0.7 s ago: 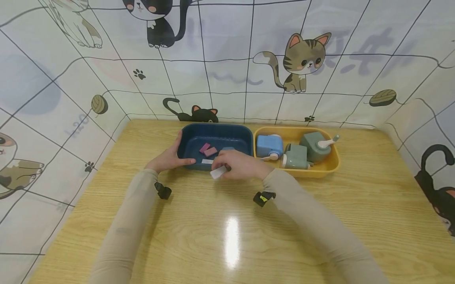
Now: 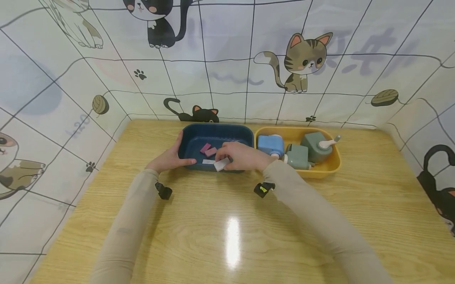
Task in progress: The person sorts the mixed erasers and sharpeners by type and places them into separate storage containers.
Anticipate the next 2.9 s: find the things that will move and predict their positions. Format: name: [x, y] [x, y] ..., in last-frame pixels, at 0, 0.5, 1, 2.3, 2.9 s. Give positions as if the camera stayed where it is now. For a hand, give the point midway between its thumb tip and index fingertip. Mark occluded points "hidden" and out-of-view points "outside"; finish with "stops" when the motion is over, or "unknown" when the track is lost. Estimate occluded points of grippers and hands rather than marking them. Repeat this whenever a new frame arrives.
white eraser: [222, 164] [221, 159] [222, 150] stops
right hand: [223, 166] [223, 161] [224, 151] [227, 147] [236, 154]

